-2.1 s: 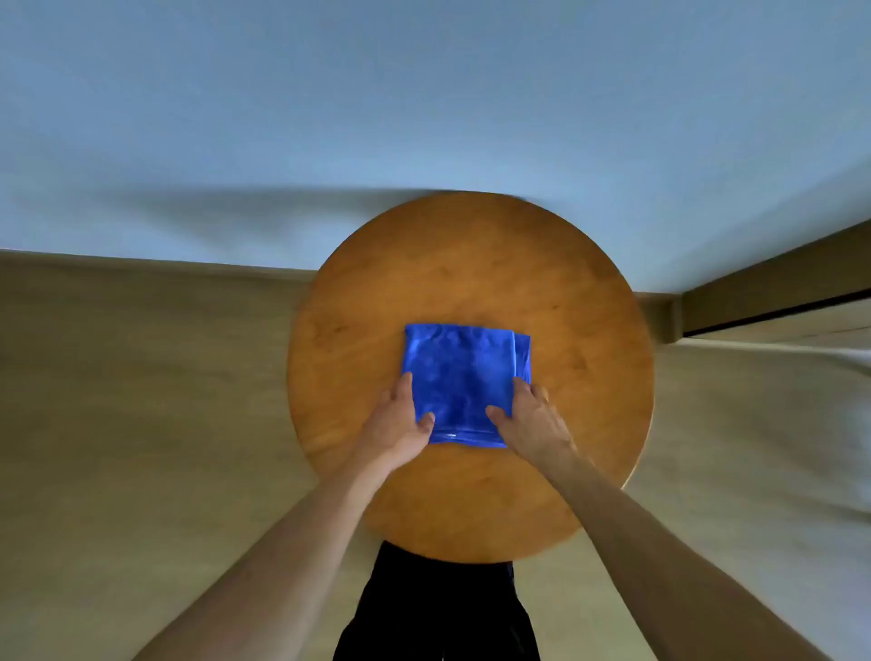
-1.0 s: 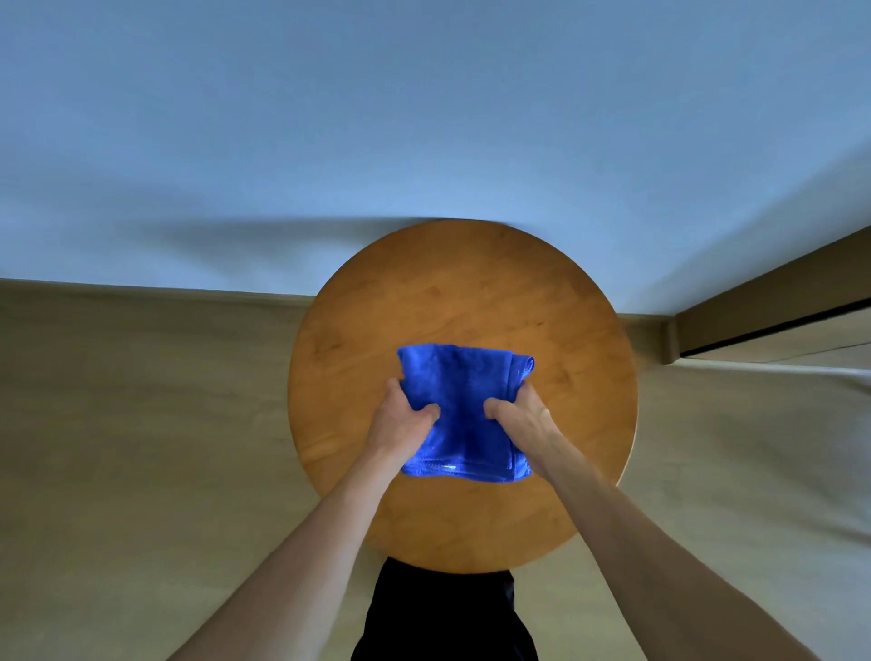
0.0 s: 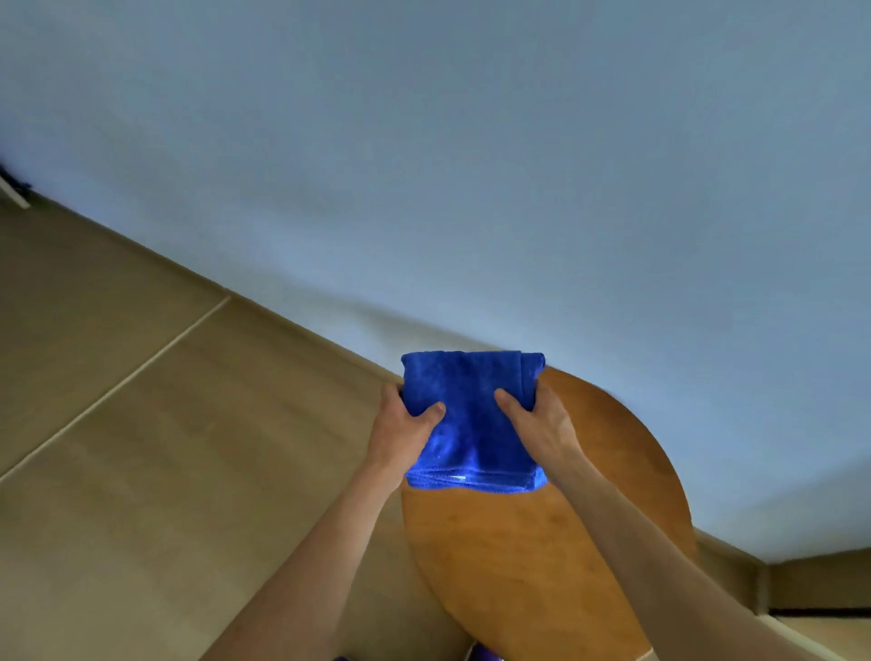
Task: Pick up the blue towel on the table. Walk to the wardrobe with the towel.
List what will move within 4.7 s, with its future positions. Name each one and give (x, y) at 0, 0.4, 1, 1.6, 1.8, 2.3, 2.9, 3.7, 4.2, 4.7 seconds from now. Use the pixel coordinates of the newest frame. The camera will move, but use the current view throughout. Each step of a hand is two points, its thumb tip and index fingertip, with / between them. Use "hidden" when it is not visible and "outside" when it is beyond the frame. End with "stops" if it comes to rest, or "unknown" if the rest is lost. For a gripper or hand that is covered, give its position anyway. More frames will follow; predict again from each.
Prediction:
blue towel: (472, 418) (327, 416) (24, 466) outside outside outside outside outside outside outside
left hand: (441, 401)/(416, 393) (290, 399)/(268, 395) outside outside outside outside outside outside outside outside
right hand: (500, 388)/(506, 388) (346, 385)/(360, 376) (31, 419)/(38, 407) outside outside outside outside outside outside outside

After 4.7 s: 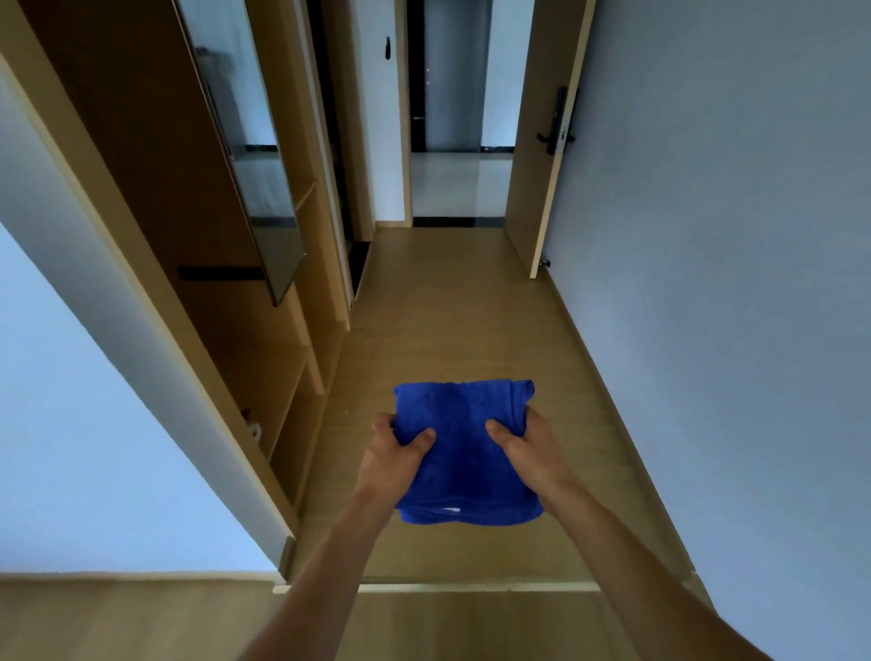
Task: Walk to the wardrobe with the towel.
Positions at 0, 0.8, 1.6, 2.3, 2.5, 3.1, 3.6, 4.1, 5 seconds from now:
blue towel: (464, 451) (473, 326) (447, 264) (435, 221) (434, 217) (387, 204) (357, 197) (338, 183) (317, 159)
left hand: (431, 427)/(405, 418) (448, 310)/(426, 316) (428, 254)/(416, 257) (420, 215)/(405, 221) (417, 210)/(403, 216) (371, 200)/(359, 207) (340, 194)/(330, 198) (325, 182)/(316, 188) (294, 165)/(272, 166)
right hand: (491, 418)/(490, 415) (488, 301)/(491, 309) (459, 246)/(462, 250) (440, 206)/(443, 213) (438, 201)/(440, 208) (390, 190)/(392, 194) (355, 184)/(358, 190) (336, 171)/(339, 177) (311, 150)/(314, 157)

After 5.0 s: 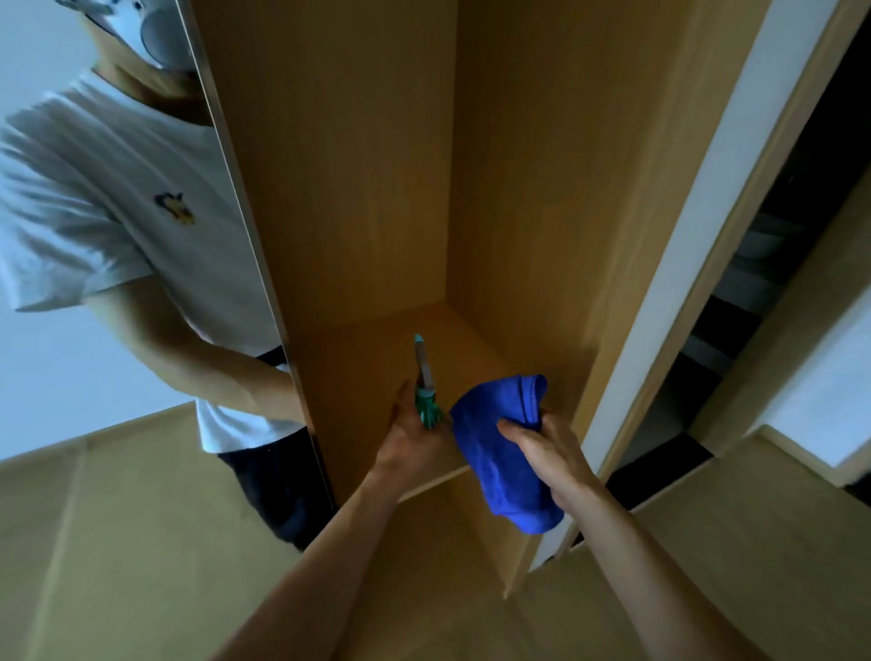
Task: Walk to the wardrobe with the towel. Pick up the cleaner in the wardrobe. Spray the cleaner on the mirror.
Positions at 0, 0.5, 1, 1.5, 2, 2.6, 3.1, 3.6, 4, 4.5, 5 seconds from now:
blue towel: (504, 447) (484, 425) (484, 434) (518, 451) (544, 492) (503, 522) (361, 573) outside outside outside outside
green spray bottle of cleaner: (427, 405) (431, 407) (434, 432) (462, 460) (472, 499) (436, 536) (302, 621) outside outside outside outside
left hand: (451, 416)/(419, 382) (452, 388)/(411, 342) (447, 391)/(428, 373) (491, 420)/(477, 408) (509, 453)/(489, 439) (468, 484)/(442, 474) (304, 564)/(284, 567) outside outside outside outside
right hand: (497, 420)/(506, 431) (482, 396)/(489, 405) (479, 398)/(489, 396) (490, 384)/(474, 387) (482, 415)/(476, 425) (446, 456)/(436, 433) (315, 518)/(318, 513) (103, 644)/(114, 592) outside outside outside

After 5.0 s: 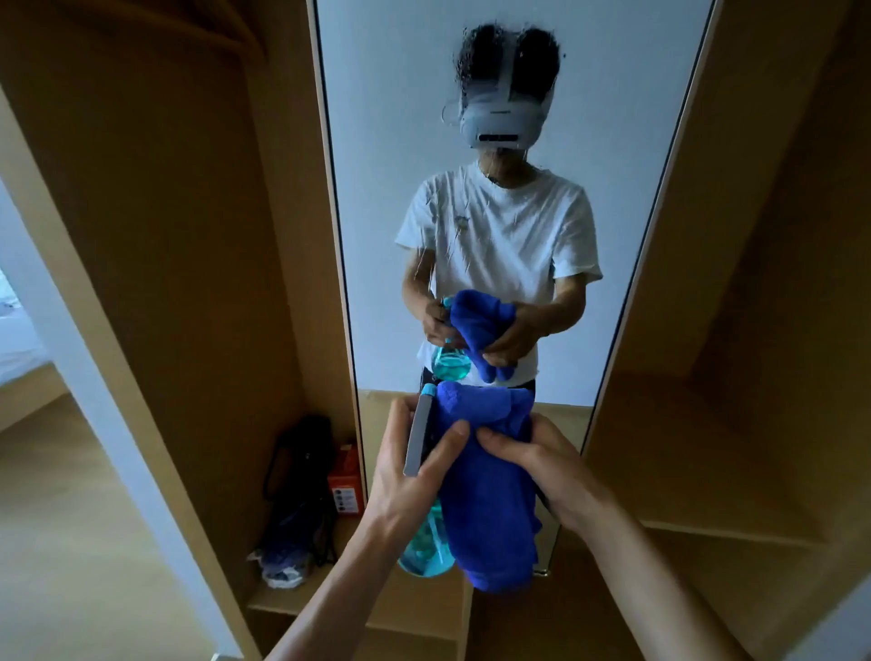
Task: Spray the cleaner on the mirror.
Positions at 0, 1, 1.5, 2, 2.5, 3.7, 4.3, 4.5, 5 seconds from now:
blue towel: (486, 484) (462, 453) (447, 393) (463, 256) (476, 229) (638, 297) (526, 334) (490, 341) (474, 348)
green spray bottle of cleaner: (425, 496) (406, 459) (381, 403) (365, 270) (326, 227) (518, 296) (418, 361) (388, 387) (363, 392)
left hand: (469, 426)/(446, 416) (442, 377)/(420, 375) (410, 308)/(406, 324) (378, 116)/(395, 145) (327, 55)/(343, 104) (564, 148)/(562, 193) (417, 216)/(428, 244) (375, 251)/(393, 284) (376, 248)/(388, 277)
right hand: (474, 431)/(468, 412) (454, 375)/(462, 359) (440, 328)/(463, 299) (453, 187)/(482, 153) (470, 145)/(508, 122) (644, 217)/(659, 210) (516, 261)/(549, 227) (477, 273)/(501, 238) (466, 275)/(493, 248)

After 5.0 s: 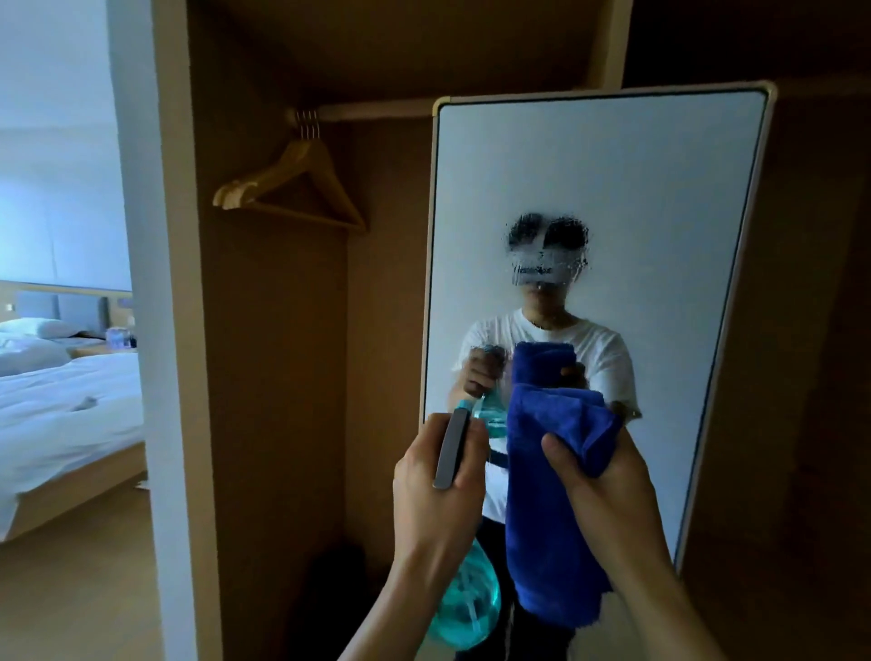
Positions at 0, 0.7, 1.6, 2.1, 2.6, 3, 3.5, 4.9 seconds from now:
blue towel: (553, 504) (654, 576) (623, 655) (521, 627) outside outside outside outside
green spray bottle of cleaner: (461, 545) (529, 599) outside outside outside outside outside outside
left hand: (480, 415)/(484, 436) (567, 469)/(574, 501) (527, 539)/(539, 569) (428, 529)/(432, 569) (492, 585)/(500, 622) (573, 608)/(578, 650) (493, 606)/(499, 642) outside
right hand: (546, 435)/(566, 410) (657, 498)/(679, 485) (623, 574)/(647, 567) (520, 552)/(542, 545) (578, 597)/(597, 594) (676, 649)/outside (595, 644)/(616, 649) outside

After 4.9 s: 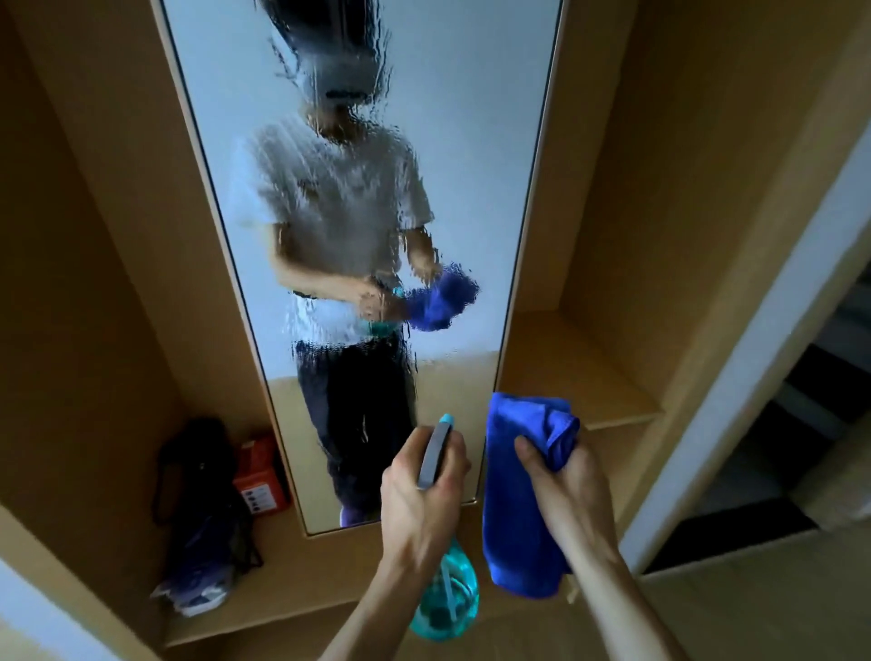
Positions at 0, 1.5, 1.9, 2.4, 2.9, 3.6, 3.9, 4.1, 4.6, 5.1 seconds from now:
blue towel: (525, 491) (491, 524) (499, 538) (419, 566) (446, 575) (469, 582) (418, 590) (397, 593) (465, 596) (497, 600)
green spray bottle of cleaner: (442, 545) (413, 603) (415, 614) outside (372, 653) (395, 656) outside outside outside (415, 656)
left hand: (454, 432)/(459, 460) (424, 481)/(425, 502) (425, 493)/(428, 511) (320, 537)/(330, 554) (380, 529)/(385, 542) (400, 537)/(401, 561) (325, 567)/(328, 595) (311, 572)/(317, 594) (404, 547)/(406, 570) (430, 539)/(428, 560)
right hand: (524, 440)/(539, 432) (487, 471)/(503, 471) (495, 483)/(513, 483) (408, 516)/(425, 503) (435, 521)/(452, 509) (460, 529)/(478, 526) (409, 538)/(426, 529) (385, 542)/(404, 530) (455, 542)/(476, 537) (493, 545)/(516, 533)

